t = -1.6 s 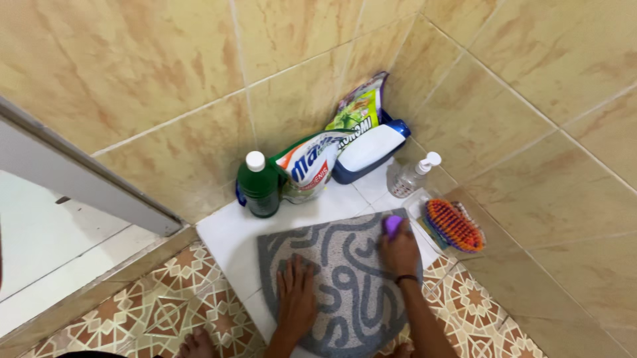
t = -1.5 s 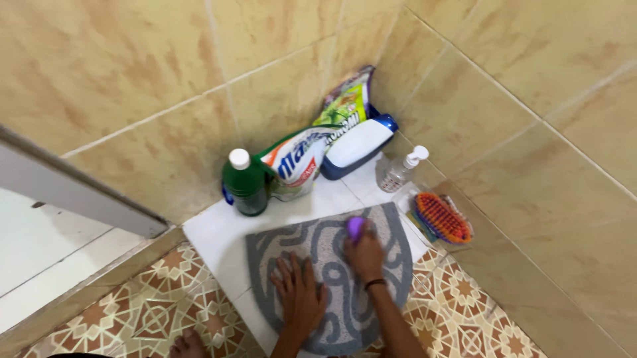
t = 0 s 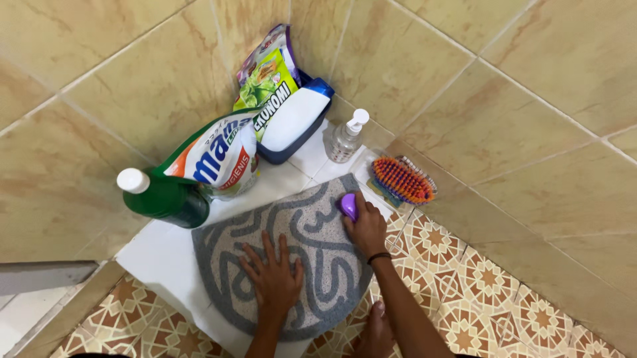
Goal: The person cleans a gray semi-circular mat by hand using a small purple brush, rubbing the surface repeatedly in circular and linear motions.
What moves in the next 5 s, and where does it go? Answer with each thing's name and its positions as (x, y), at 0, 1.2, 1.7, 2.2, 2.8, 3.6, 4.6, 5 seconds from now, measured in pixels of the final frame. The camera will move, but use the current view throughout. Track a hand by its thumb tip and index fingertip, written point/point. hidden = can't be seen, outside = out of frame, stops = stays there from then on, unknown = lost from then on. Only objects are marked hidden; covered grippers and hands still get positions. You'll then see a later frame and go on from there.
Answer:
gray semi-circular mat: (285, 254) (284, 257) (284, 272) (296, 285) (250, 313) (286, 279) (356, 300) (341, 297)
small purple scrub brush: (348, 207) (375, 303) (351, 300) (364, 309) (405, 287) (393, 261) (453, 293) (499, 268)
left hand: (297, 262)/(279, 236) (324, 305)/(320, 295) (300, 307)/(282, 310) (260, 254)/(253, 235) (188, 285)/(197, 251) (222, 145)/(222, 117) (296, 272)/(300, 278) (230, 258)/(226, 243)
right hand: (344, 220)/(355, 193) (378, 291)/(374, 288) (357, 287)/(348, 280) (351, 302)/(360, 289) (389, 283)/(407, 272) (378, 268)/(376, 236) (447, 304)/(436, 266) (488, 269)/(486, 233)

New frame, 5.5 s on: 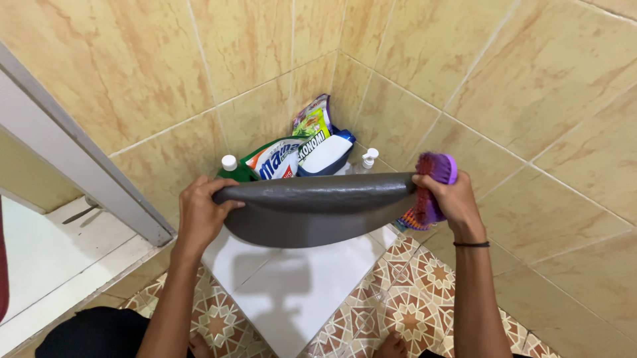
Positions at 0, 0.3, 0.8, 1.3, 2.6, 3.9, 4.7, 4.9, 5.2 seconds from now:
gray semi-circular mat: (315, 207) (312, 202) (311, 263) (310, 264) (313, 260) (298, 249) stops
small purple scrub brush: (434, 186) (433, 188) (392, 283) (390, 275) (390, 281) (367, 236) (357, 224) (356, 224) (296, 240)
left hand: (240, 205)/(235, 182) (232, 198)/(231, 197) (272, 325)/(270, 311) (263, 262)/(246, 257) (253, 260)/(243, 258) (301, 280)/(289, 255) (288, 275)/(274, 258) stops
right hand: (419, 178)/(422, 173) (419, 181)/(424, 167) (383, 271)/(386, 273) (380, 265)/(391, 264) (383, 269)/(390, 269) (359, 241)/(375, 224) (350, 232)/(362, 213) (349, 231)/(364, 213) (297, 248)/(300, 224)

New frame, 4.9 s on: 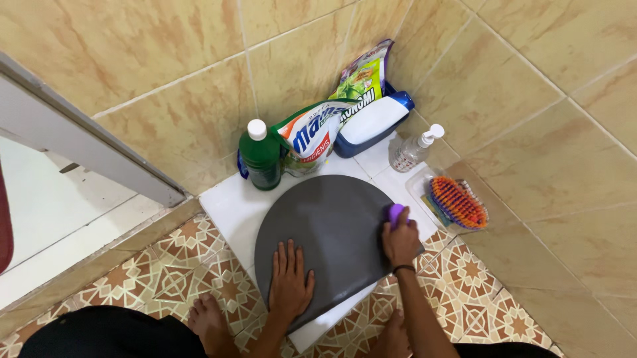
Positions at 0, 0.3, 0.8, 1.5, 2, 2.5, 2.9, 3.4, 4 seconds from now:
small purple scrub brush: (396, 217) (325, 232) (392, 207) (386, 206) (304, 237) (403, 215) (338, 220) (356, 197) (361, 189)
left hand: (310, 271)/(296, 248) (309, 271)/(295, 247) (311, 271)/(297, 247) (312, 274)/(297, 248) (305, 287)/(294, 257) (312, 287)/(299, 257) stops
right hand: (386, 224)/(408, 206) (324, 240)/(332, 214) (382, 212)/(393, 192) (378, 210)/(383, 194) (303, 246)/(300, 224) (394, 219)/(408, 201) (340, 231)/(341, 204) (345, 210)/(354, 190) (352, 200)/(361, 178)

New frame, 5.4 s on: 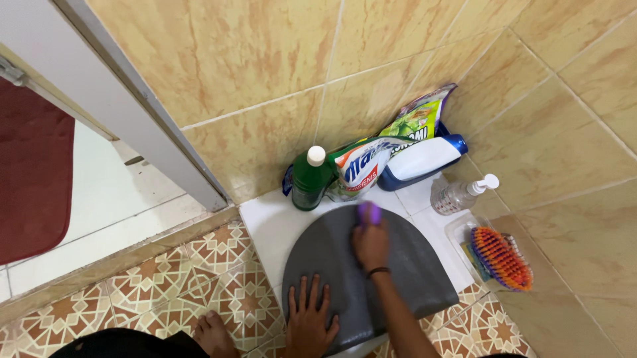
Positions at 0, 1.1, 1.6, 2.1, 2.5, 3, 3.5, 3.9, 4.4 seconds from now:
small purple scrub brush: (368, 217) (362, 224) (358, 232) (399, 236) (416, 253) (409, 285) (435, 297) (460, 298) (448, 295)
left hand: (336, 316)/(325, 286) (336, 317)/(325, 285) (336, 316)/(325, 285) (338, 316)/(327, 286) (368, 343)/(360, 296) (362, 346)/(367, 305) (374, 343)/(381, 317) (368, 341)/(379, 313) (356, 330)/(372, 313)
right hand: (358, 229)/(366, 210) (362, 241)/(365, 224) (360, 247)/(359, 220) (391, 249)/(401, 222) (411, 268)/(417, 246) (404, 299)/(412, 272) (424, 306)/(445, 283) (446, 304)/(471, 285) (441, 297)/(471, 284)

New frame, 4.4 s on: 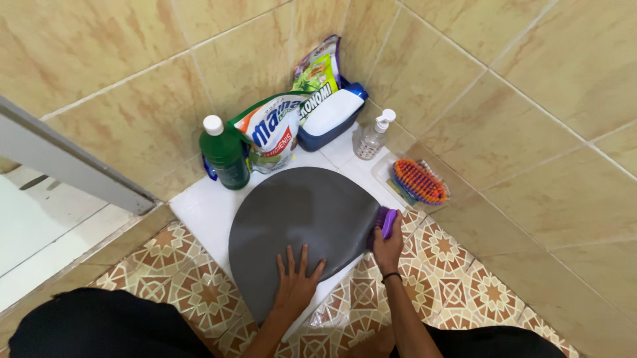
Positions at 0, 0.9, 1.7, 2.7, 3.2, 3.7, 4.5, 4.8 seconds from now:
gray semi-circular mat: (299, 234) (302, 234) (305, 237) (301, 235) (305, 235) (308, 229) stops
small purple scrub brush: (384, 225) (406, 222) (378, 234) (294, 279) (270, 304) (307, 256) (267, 269) (273, 248)
left hand: (312, 280)/(322, 260) (322, 283)/(328, 267) (329, 289)/(330, 266) (274, 304)/(275, 248) (261, 282)/(258, 253) (238, 266)/(234, 254) (237, 266)/(232, 257) (235, 258)/(233, 254)
right hand: (378, 228)/(401, 209) (400, 225)/(422, 208) (371, 248)/(378, 221) (300, 293)/(290, 268) (286, 313)/(270, 296) (311, 273)/(303, 251) (278, 283)/(264, 264) (282, 262)/(271, 244)

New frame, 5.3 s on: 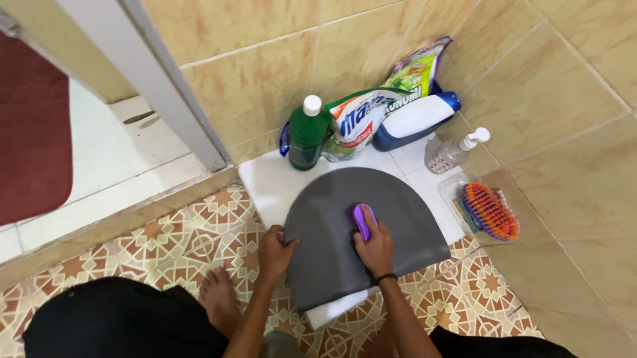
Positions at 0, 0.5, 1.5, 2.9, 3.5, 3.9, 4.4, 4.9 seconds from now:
gray semi-circular mat: (358, 234) (360, 236) (357, 235) (361, 242) (360, 239) (358, 238) (367, 246) (363, 250)
small purple scrub brush: (363, 222) (366, 224) (358, 244) (368, 268) (369, 269) (336, 284) (395, 283) (389, 296)
left hand: (297, 240)/(284, 230) (297, 236)/(284, 229) (308, 278)/(296, 251) (314, 295)/(296, 264) (314, 292)/(296, 264) (312, 298)/(301, 267) (311, 311)/(311, 277) (321, 317)/(313, 291)
right hand: (358, 235)/(364, 205) (359, 236)/(366, 207) (350, 259)/(359, 228) (361, 277)/(376, 251) (359, 278)/(374, 252) (339, 299)/(338, 273) (384, 293)/(402, 268) (379, 306)/(408, 282)

